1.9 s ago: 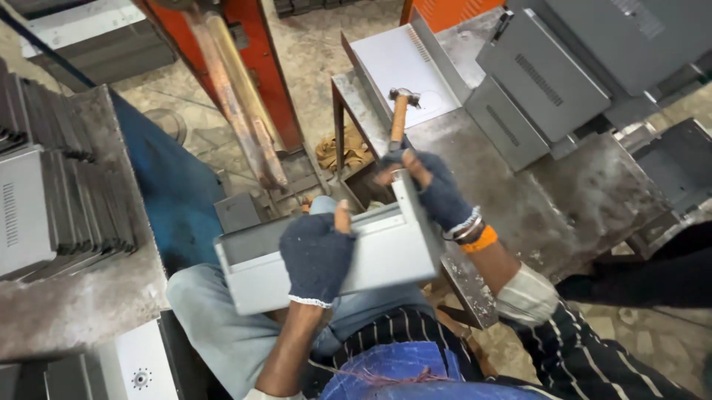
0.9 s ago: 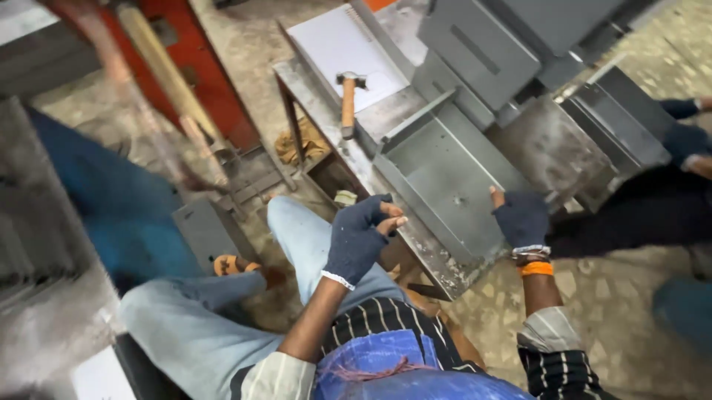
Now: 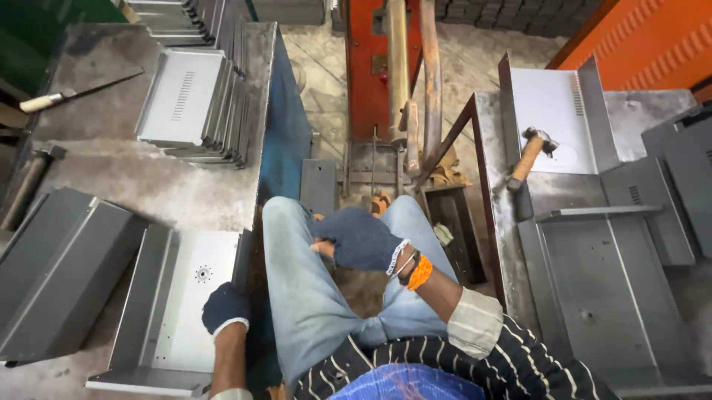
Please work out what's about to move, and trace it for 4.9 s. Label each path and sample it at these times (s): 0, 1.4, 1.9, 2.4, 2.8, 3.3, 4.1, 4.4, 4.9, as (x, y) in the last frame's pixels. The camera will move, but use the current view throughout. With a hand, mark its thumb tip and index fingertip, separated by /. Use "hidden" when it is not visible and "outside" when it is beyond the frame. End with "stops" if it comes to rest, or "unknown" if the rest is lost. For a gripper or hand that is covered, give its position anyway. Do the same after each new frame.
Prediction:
grey folded metal chassis with holes: (184, 306) (567, 170) (482, 144) (481, 139) (481, 136) (484, 139) (488, 133) (526, 109) (552, 88)
small grey vented end panel: (181, 97) (181, 97) (186, 94) (267, 106) (285, 194) (351, 214) (367, 172) (371, 148) (386, 131)
left hand: (235, 287)/(230, 290) (474, 230)/(473, 220) (242, 107)/(215, 86) (254, 138)/(259, 144) (307, 212)/(323, 212) (350, 211)/(369, 228) (367, 190)/(369, 173) (413, 216)/(366, 150) (428, 205)/(381, 127)
right hand: (316, 249)/(318, 240) (487, 234)/(477, 224) (445, 236)/(450, 220) (443, 240)/(448, 216) (439, 244)/(441, 216) (442, 247)/(445, 220) (441, 218)/(453, 192) (458, 167)/(456, 162) (471, 157)/(466, 149)

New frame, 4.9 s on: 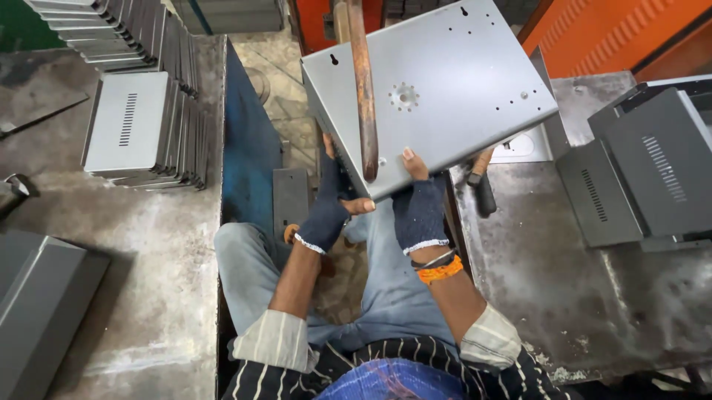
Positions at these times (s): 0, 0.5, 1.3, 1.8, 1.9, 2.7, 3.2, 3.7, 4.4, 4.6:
grey folded metal chassis with holes: (429, 98) (426, 85) (399, 105) (408, 98) (412, 100) (421, 96) (416, 98) (412, 90) (399, 93) (386, 93)
small grey vented end panel: (332, 136) (327, 126) (360, 194) (395, 182) (399, 185) (404, 188) (407, 188) (419, 178) (398, 183) (383, 186)
left hand: (376, 207)/(323, 133) (373, 197)/(323, 124) (293, 162)/(283, 130) (325, 173)/(342, 156) (326, 172)/(341, 159) (333, 175)/(343, 160) (333, 184)/(343, 170) (366, 192)/(350, 158) (328, 186)/(317, 158) (313, 188)/(310, 166)
right hand: (409, 156)/(407, 147) (407, 145)/(401, 142) (437, 154)/(433, 140) (473, 142)/(461, 130) (475, 143)/(460, 134) (481, 141)/(464, 135) (480, 140)/(461, 127) (483, 116)/(463, 114) (464, 127)/(452, 127) (452, 135)/(449, 121)

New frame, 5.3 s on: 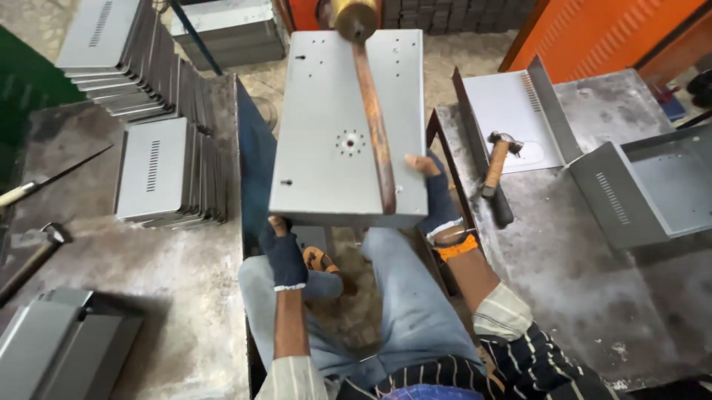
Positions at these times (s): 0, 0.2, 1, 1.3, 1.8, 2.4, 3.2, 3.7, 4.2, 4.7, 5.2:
grey folded metal chassis with holes: (352, 128) (337, 130) (400, 168) (395, 181) (383, 185) (380, 217) (371, 214) (373, 213) (398, 191) (423, 192) (449, 163)
small grey vented end panel: (347, 219) (329, 220) (337, 238) (336, 245) (335, 248) (344, 275) (341, 269) (343, 268) (326, 239) (335, 216) (364, 216)
wooden-handled ball-peen hammer: (497, 162) (497, 162) (497, 162) (490, 168) (504, 157) (412, 324) (362, 279) (413, 263) (484, 154) hidden hidden
left hand: (269, 217)/(284, 226) (258, 212)/(274, 210) (340, 228)/(316, 207) (336, 230)/(317, 210) (331, 221)/(304, 206) (334, 222)/(311, 224) (328, 221)/(312, 227) (329, 231)/(307, 222) (329, 219)/(299, 190) (343, 209)/(321, 167) (370, 218)/(346, 173)
right hand: (408, 167)/(400, 162) (398, 165)/(389, 161) (420, 199)/(405, 192) (467, 187)/(488, 167) (478, 171)/(488, 168) (401, 277)/(408, 249) (388, 255)/(392, 241) (411, 242)/(418, 226) (490, 148)/(495, 134) (385, 176)/(390, 171) (387, 157)/(418, 169)

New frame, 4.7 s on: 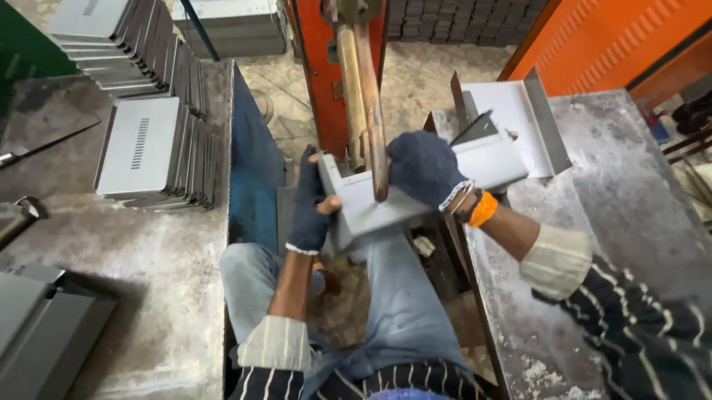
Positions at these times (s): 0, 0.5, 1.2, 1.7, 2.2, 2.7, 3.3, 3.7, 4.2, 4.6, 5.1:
grey folded metal chassis with holes: (423, 187) (452, 159) (459, 164) (457, 148) (457, 157) (374, 252) (288, 187) (277, 161) (271, 157) (272, 163) (284, 155)
small grey vented end panel: (334, 203) (363, 205) (362, 213) (363, 192) (360, 203) (370, 244) (388, 211) (380, 192) (377, 195) (378, 196) (385, 182)
left hand: (342, 196)/(323, 154) (369, 208)/(349, 161) (365, 214)/(351, 168) (367, 183)/(349, 148) (312, 181)/(353, 164) (264, 233)/(299, 228) (352, 170)/(333, 182) (341, 151)/(325, 161) (338, 159)/(328, 162) (337, 164)/(331, 164) (349, 143)/(336, 145)
right hand: (387, 167)/(392, 163) (392, 148)/(421, 163) (393, 161)/(416, 173) (397, 137)/(420, 150) (391, 156)/(416, 166) (446, 203)/(440, 227) (397, 220)/(405, 172) (373, 204)/(389, 153) (368, 208)/(388, 159) (373, 209)/(389, 160) (392, 169)/(393, 142)

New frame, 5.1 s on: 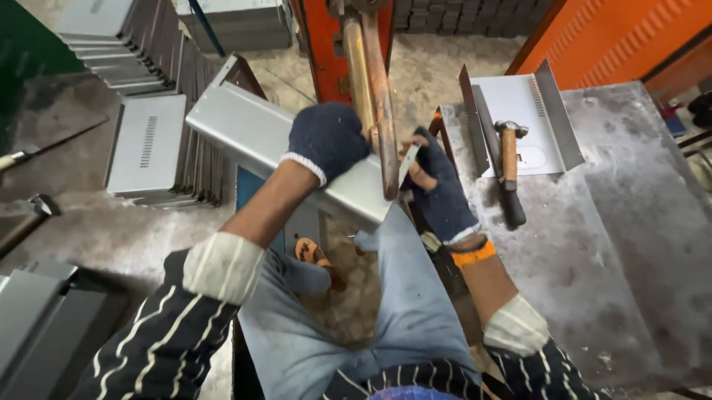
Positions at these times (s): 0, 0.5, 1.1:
grey folded metal chassis with holes: (298, 150) (305, 149) (295, 189)
small grey vented end panel: (400, 180) (402, 181) (402, 215)
left hand: (365, 138)/(351, 140) (367, 137)/(356, 138) (362, 175)/(346, 183)
right hand: (409, 167)/(410, 138) (414, 163)/(409, 141) (472, 150)/(489, 135)

